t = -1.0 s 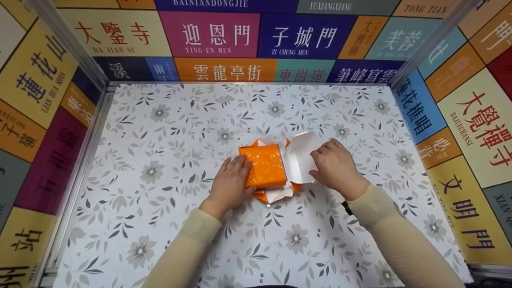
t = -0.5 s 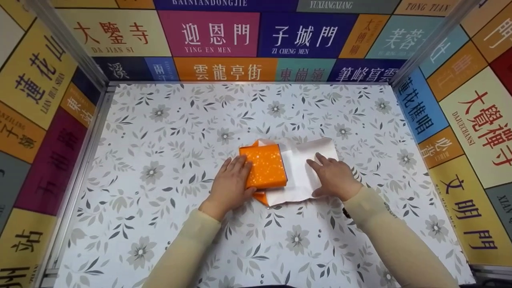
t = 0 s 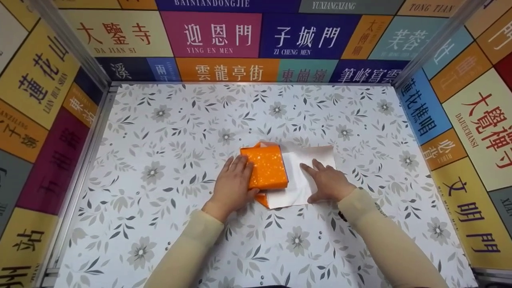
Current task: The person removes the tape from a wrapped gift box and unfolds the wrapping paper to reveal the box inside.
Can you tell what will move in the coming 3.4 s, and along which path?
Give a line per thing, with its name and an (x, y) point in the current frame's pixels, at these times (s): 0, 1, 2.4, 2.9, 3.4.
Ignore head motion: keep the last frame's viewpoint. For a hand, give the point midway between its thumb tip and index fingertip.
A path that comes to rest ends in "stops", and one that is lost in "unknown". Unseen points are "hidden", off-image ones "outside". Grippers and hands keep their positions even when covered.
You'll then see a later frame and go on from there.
orange and white wrapping paper: (282, 176) (290, 178) (272, 194) (265, 195) (263, 196)
left hand: (260, 172) (260, 173) (237, 170) (211, 185) (211, 188)

